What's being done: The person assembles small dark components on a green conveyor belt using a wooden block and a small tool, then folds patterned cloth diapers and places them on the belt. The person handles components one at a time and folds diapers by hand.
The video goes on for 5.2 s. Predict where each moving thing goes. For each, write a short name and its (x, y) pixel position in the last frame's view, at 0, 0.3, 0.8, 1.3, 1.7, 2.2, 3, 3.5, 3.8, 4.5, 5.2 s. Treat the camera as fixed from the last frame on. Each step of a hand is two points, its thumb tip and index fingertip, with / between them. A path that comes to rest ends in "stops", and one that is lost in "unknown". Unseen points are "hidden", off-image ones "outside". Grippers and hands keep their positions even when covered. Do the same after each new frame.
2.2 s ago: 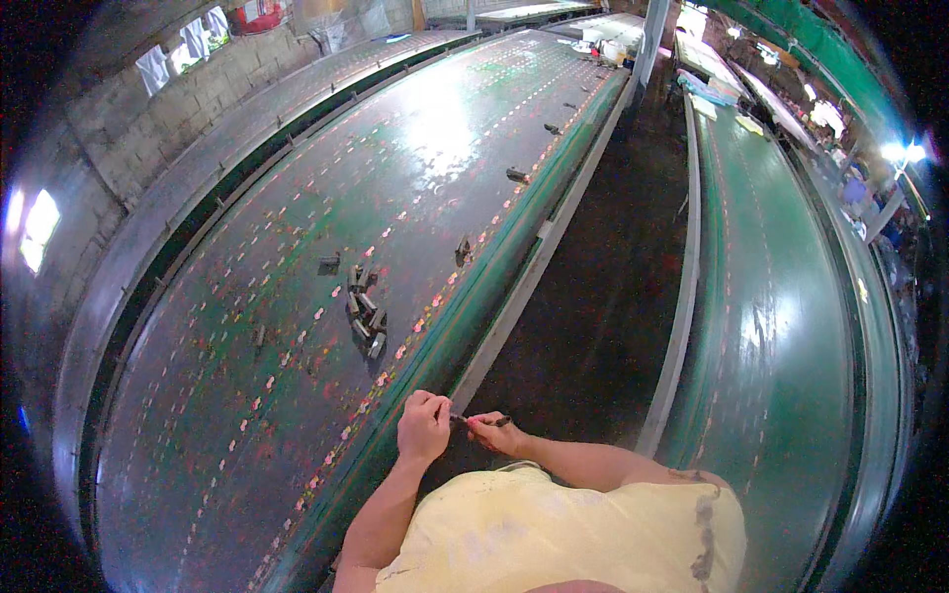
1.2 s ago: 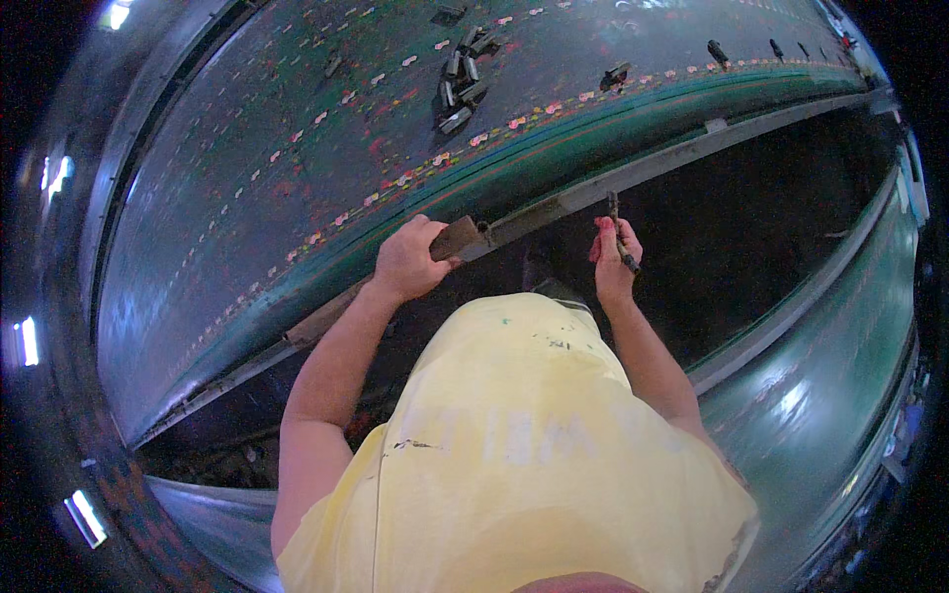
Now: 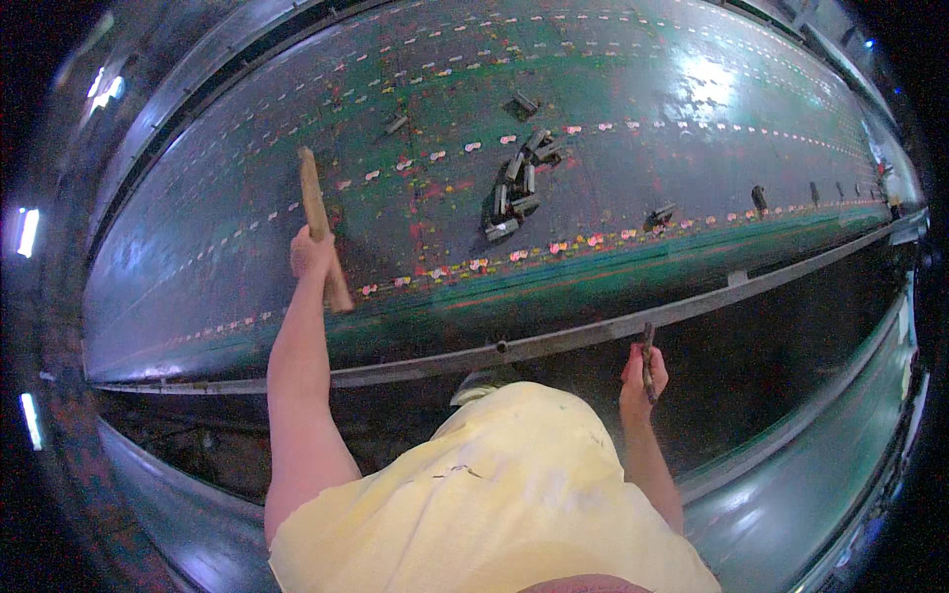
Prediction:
long wooden block: (322, 230) (442, 163) (452, 171) (491, 207) (621, 170) (647, 154) (640, 292) (630, 319) (611, 315) stops
T-handle socket wrench: (648, 363) (637, 368) (626, 391) (644, 329) (731, 296) (750, 215) (740, 231) stops
bunch of dark metal clamps: (519, 185) (519, 185) (519, 185) (538, 179) (654, 156) (689, 160) stops
dark metal clamp: (660, 216) (660, 216) (660, 216) (660, 216) (667, 225) (684, 224) (692, 230) (772, 291) (760, 313) (719, 293) (721, 288)
dark metal clamp: (503, 230) (503, 230) (503, 230) (521, 229) (645, 213) (675, 214) stops
dark metal clamp: (522, 105) (522, 105) (522, 105) (522, 105) (645, 103) (689, 105) stops
dark metal clamp: (396, 125) (469, 94) (593, 145) (593, 145) hidden hidden hidden hidden hidden hidden hidden
left hand: (328, 231)/(316, 231) (450, 170)/(438, 155) (450, 188)/(440, 163) (503, 227)/(475, 202) (635, 186)/(610, 162) (652, 182)/(643, 156) (651, 311)/(640, 277) (651, 335)/(642, 312) (638, 331)/(623, 307) (609, 332)/(605, 304) (603, 328)/(602, 296)
right hand: (635, 348)/(631, 352) (622, 353)/(622, 354) (614, 379)/(613, 375) (627, 317)/(624, 311) (717, 292)/(715, 282) (739, 234)/(743, 204) (689, 234)/(694, 227) (768, 296)/(777, 284) (757, 320)/(764, 303) (712, 302)/(716, 285) (710, 291)/(714, 275)

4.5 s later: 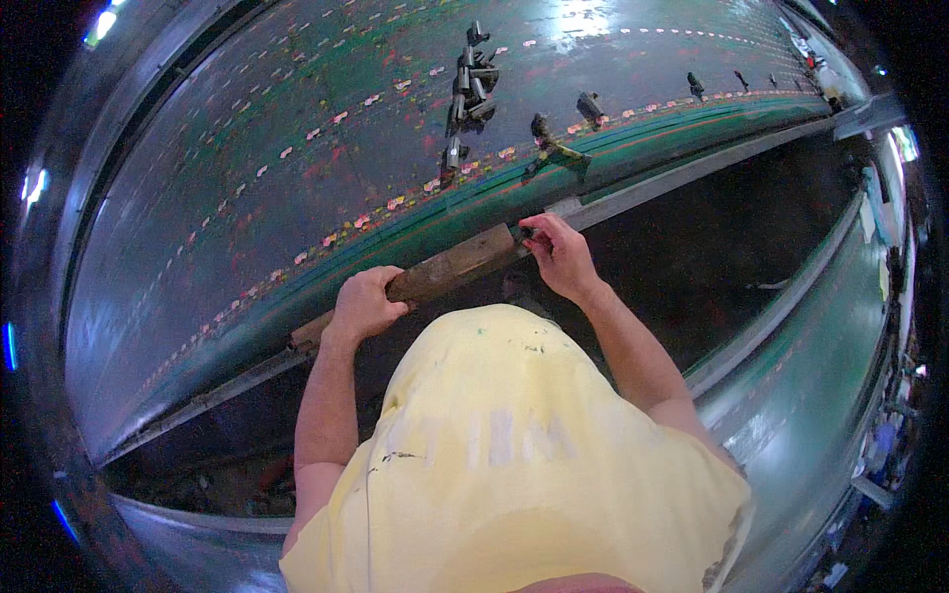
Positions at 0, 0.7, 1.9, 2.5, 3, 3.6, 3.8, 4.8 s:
T-handle socket wrench: (552, 148) (552, 148) (551, 150) (576, 211) (535, 274) stops
left hand: (408, 305)/(401, 277) (403, 302)/(397, 270) (502, 248)/(517, 228) (505, 245)/(514, 233) (505, 236)/(510, 229) stops
right hand: (531, 243)/(525, 223) (527, 230)/(525, 211) (563, 183)/(548, 164) (566, 220)/(571, 196) (536, 290)/(533, 265) (533, 273)/(530, 256) (523, 268)/(525, 258) (536, 272)/(536, 261)

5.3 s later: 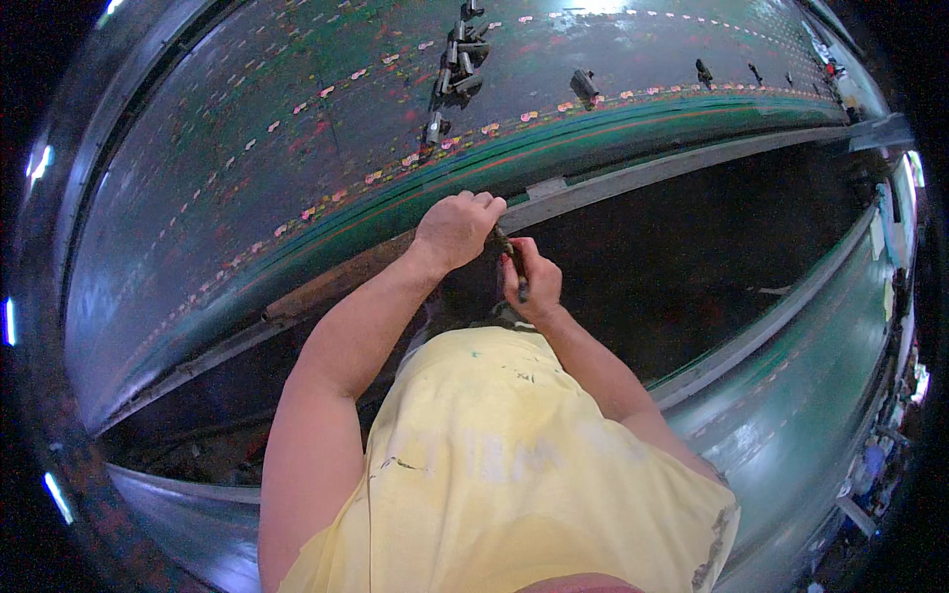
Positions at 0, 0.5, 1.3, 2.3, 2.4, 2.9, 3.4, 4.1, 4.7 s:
long wooden block: (378, 262) (377, 259) (376, 261) (372, 262) (372, 255) (373, 259) (374, 265) (278, 181) (311, 189)
T-handle socket wrench: (513, 261) (510, 260) (509, 254) (517, 260) (544, 268) (591, 233) (533, 225) (591, 187) (556, 183)
left hand: (482, 224)/(490, 211) (481, 223)/(489, 210) (481, 225)/(492, 207) (478, 224)/(479, 205) (472, 221)/(462, 199) (469, 232)/(460, 211) (465, 236)/(461, 220) (282, 227)/(265, 216) (326, 192)/(292, 185)
right hand: (504, 259)/(507, 249) (512, 243)/(496, 252) (508, 255)/(511, 237) (504, 249)/(500, 248) (528, 263)/(535, 246) (568, 228)/(569, 228) (522, 239)/(525, 241) (572, 198)/(572, 203) (534, 202)/(538, 203)

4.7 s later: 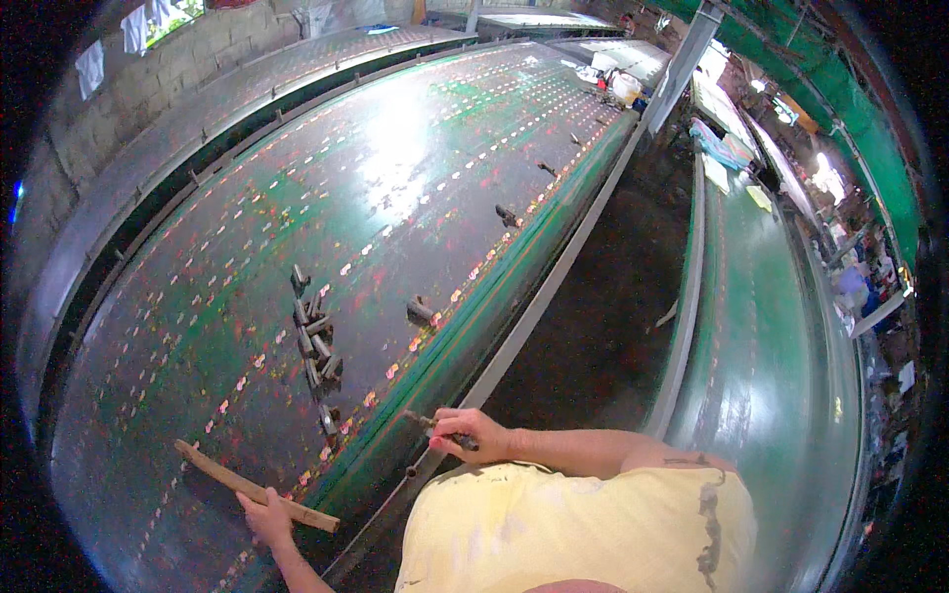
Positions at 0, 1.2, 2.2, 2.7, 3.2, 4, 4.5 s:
long wooden block: (255, 491) (409, 268) (385, 258) (401, 279) (408, 327) (384, 449) (385, 425)
T-handle socket wrench: (442, 430) (524, 252) (502, 238) (509, 210) stops
bunch of dark metal clamps: (317, 351) (431, 246) (452, 229) stops
dark metal clamp: (329, 427) (461, 283) (466, 287) (466, 287) (466, 287) (455, 273) (495, 258)
left hand: (269, 491)/(237, 490) (421, 279)/(396, 262) (380, 245)/(370, 245) (415, 296)/(394, 283) (414, 358)/(395, 336) (401, 454)/(369, 432) (413, 419)/(380, 401)
right hand: (434, 445)/(438, 443) (510, 272)/(507, 266) (500, 262)/(490, 247) (512, 239)/(505, 222) (490, 282)/(480, 272) (464, 282)/(455, 279) (492, 262)/(488, 249)

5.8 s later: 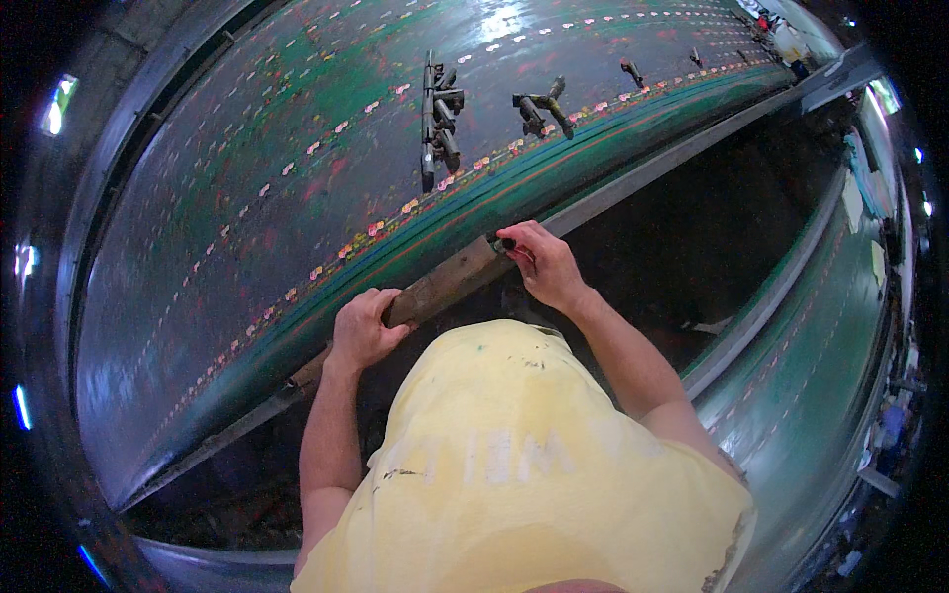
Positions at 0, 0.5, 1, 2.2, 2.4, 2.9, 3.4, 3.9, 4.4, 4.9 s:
T-handle socket wrench: (550, 104) (550, 104) (550, 104) (550, 104) (550, 104) (550, 104) (554, 107) (556, 222) (520, 288) (527, 288)
left hand: (410, 327)/(398, 295) (412, 325)/(401, 293) (433, 311)/(423, 266) (492, 263)/(498, 245) (493, 265)/(499, 248) (490, 265)/(500, 249) (485, 270)/(493, 255) (494, 255)/(499, 241) stops
right hand: (516, 254)/(503, 231) (508, 255)/(495, 237) (517, 261)/(495, 227) (500, 263)/(505, 263) (500, 263)/(504, 266) (558, 167)/(565, 159) (548, 120)/(546, 102) (556, 226)/(554, 204) (532, 295)/(525, 270) (524, 280)/(530, 273)

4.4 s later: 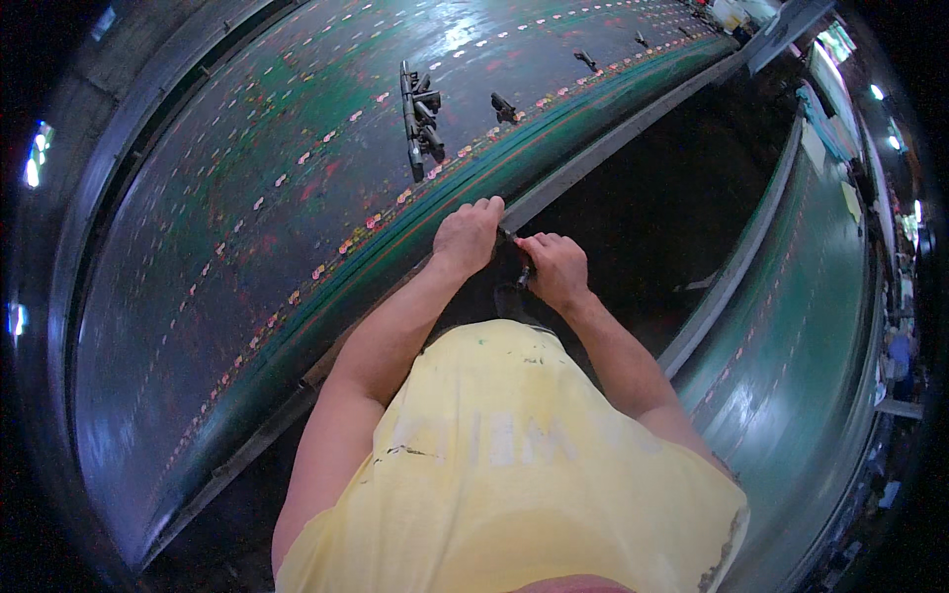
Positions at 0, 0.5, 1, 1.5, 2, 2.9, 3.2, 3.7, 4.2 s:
T-handle socket wrench: (519, 254) (525, 255) (522, 255) (530, 256) (524, 259) (527, 258) (532, 251) (529, 255) (614, 219)
left hand: (486, 228)/(493, 214) (489, 229)/(493, 216) (485, 237)/(489, 222) (483, 238)/(493, 217) (483, 237)/(490, 219) (489, 243)/(493, 230) (492, 244)/(494, 232) (482, 240)/(475, 217) (476, 242)/(465, 226)
right hand: (530, 266)/(519, 242) (519, 254)/(524, 247) (517, 249)/(507, 263) (521, 262)/(524, 252) (520, 259)/(522, 249) (510, 263)/(514, 262) (513, 259)/(513, 268) (511, 258)/(509, 258) (596, 223)/(591, 227)

